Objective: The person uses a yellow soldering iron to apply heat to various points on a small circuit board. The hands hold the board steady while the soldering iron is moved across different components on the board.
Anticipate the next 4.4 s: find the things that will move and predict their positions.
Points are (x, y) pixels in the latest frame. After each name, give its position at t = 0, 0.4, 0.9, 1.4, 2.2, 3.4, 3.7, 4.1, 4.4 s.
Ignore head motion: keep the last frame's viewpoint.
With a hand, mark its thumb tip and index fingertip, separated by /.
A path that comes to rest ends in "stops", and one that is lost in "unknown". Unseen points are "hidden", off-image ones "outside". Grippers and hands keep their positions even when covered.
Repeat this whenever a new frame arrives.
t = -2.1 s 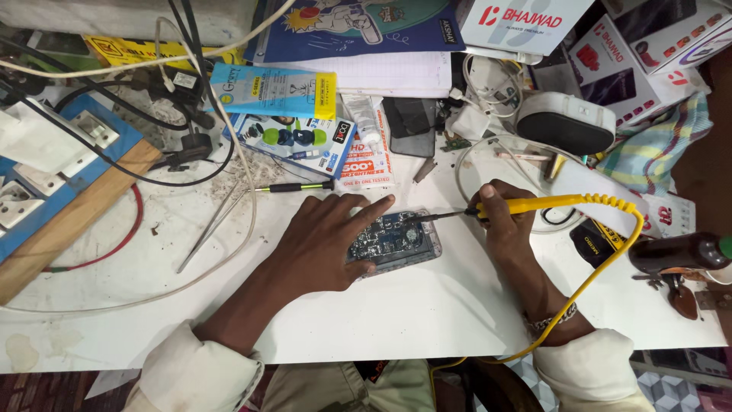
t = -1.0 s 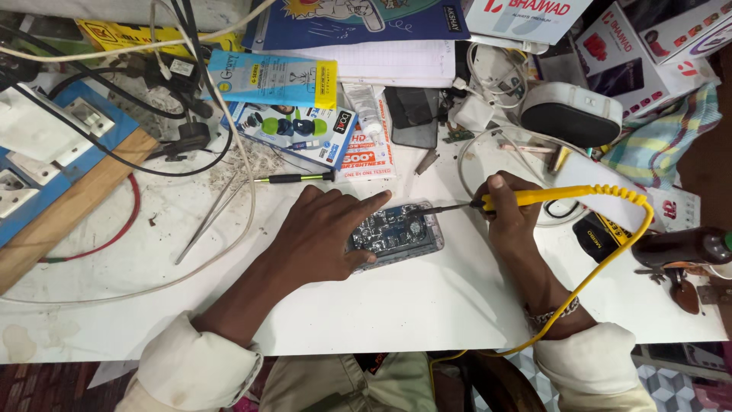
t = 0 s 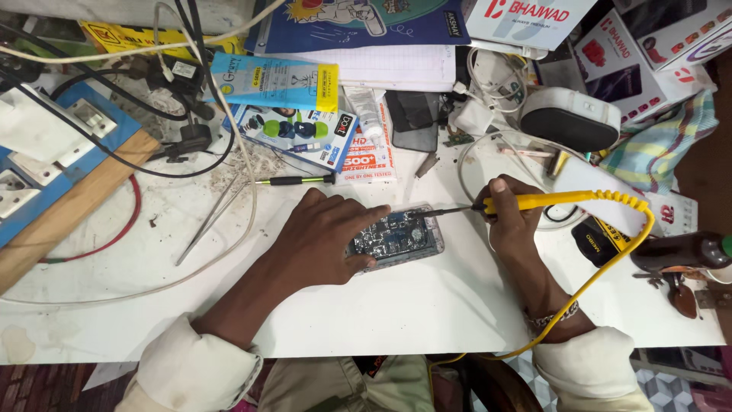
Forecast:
left hand: (372, 270)/(386, 210) (370, 267)/(386, 208) (372, 267)/(386, 196) (384, 267)/(385, 182) (384, 273)/(389, 200) (370, 261)/(377, 221) stops

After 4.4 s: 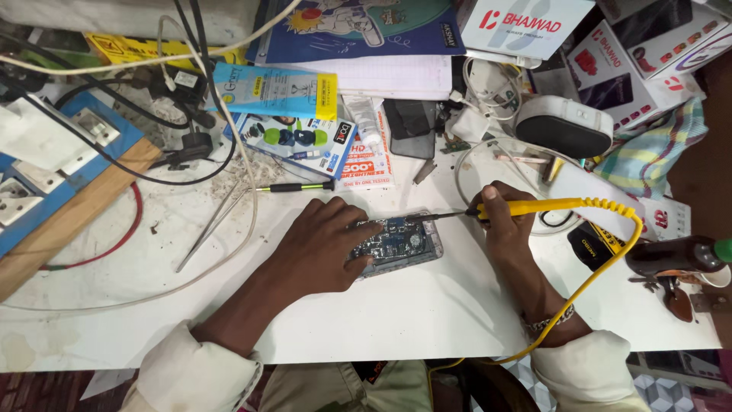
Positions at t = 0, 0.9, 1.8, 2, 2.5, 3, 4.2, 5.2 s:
left hand: (368, 264)/(377, 228) (368, 265)/(377, 230) (365, 269)/(379, 221) (364, 266)/(380, 214) (365, 266)/(380, 216) (373, 256)/(378, 201) (372, 251)/(376, 213) (371, 250)/(376, 212)

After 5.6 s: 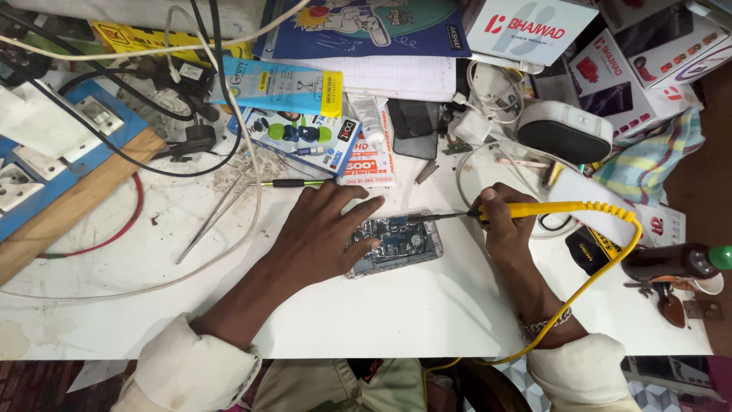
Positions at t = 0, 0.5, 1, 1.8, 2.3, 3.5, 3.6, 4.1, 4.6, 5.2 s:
yellow soldering iron: (517, 209) (517, 210) (516, 209) (518, 211) (521, 211) (532, 208) (534, 207) (527, 195) (538, 199) (528, 210)
left hand: (376, 246)/(379, 200) (378, 247)/(377, 185) (369, 264)/(384, 209) (361, 262)/(383, 215) (361, 263)/(383, 214) (362, 266)/(383, 215) (361, 266)/(382, 216) (361, 267)/(381, 218) stops
right hand: (488, 190)/(477, 212) (487, 191)/(477, 213) (486, 191)/(476, 214) (487, 192)/(477, 214) (493, 192)/(480, 215) (508, 193)/(499, 212) (510, 193)/(500, 215) (531, 167)/(510, 197) (517, 176)/(499, 202) (506, 186)/(490, 209)

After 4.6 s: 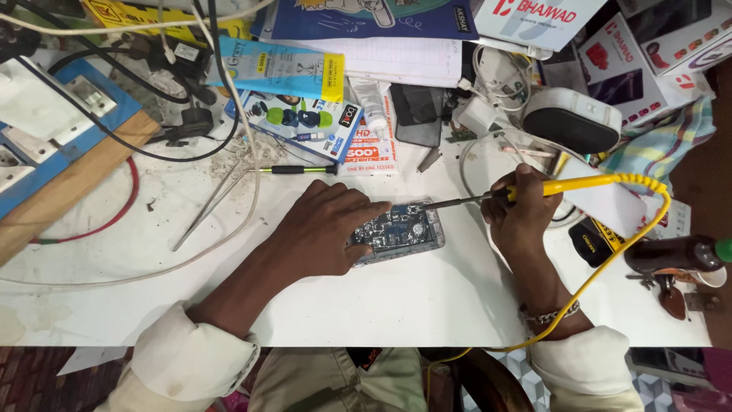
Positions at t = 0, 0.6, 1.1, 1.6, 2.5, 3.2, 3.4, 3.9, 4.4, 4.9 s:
yellow soldering iron: (546, 189) (535, 200) (534, 200) (538, 191) (513, 197) (509, 202) stops
left hand: (364, 255)/(385, 207) (362, 258)/(383, 211) (363, 259)/(384, 210) (362, 258)/(384, 208) (368, 265)/(378, 220) (367, 264)/(364, 236) stops
right hand: (526, 165)/(506, 192) (513, 175)/(495, 198) (512, 177)/(496, 197) (529, 167)/(507, 195) (491, 177)/(470, 202) (484, 184)/(468, 205) (485, 185)/(469, 204) (494, 183)/(474, 203) (490, 183)/(470, 205) (486, 180)/(470, 207)

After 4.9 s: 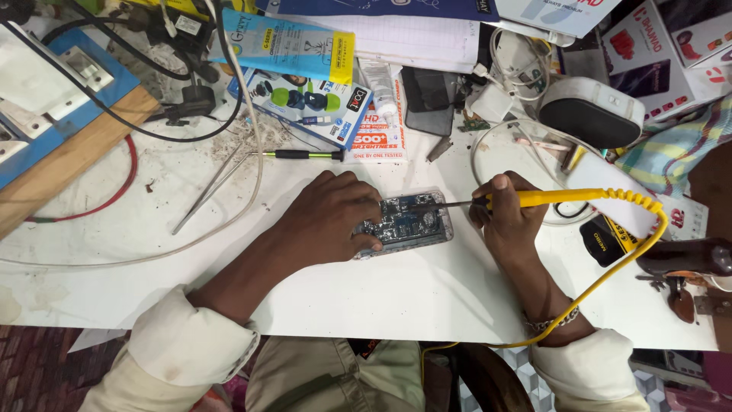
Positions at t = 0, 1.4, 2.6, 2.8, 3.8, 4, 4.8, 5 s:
yellow soldering iron: (527, 198) (542, 182) (527, 188) (533, 189) (538, 196) (538, 194) (534, 191) (531, 189)
left hand: (375, 254)/(371, 226) (380, 250)/(376, 226) (379, 250)/(378, 224) (377, 249)/(377, 223) (375, 247)/(383, 214) stops
right hand: (501, 173)/(482, 200) (521, 159)/(502, 185) (506, 165)/(486, 194) (511, 166)/(491, 195) (517, 178)/(493, 203) (516, 176)/(493, 204) (516, 175)/(491, 202) (520, 171)/(491, 200)

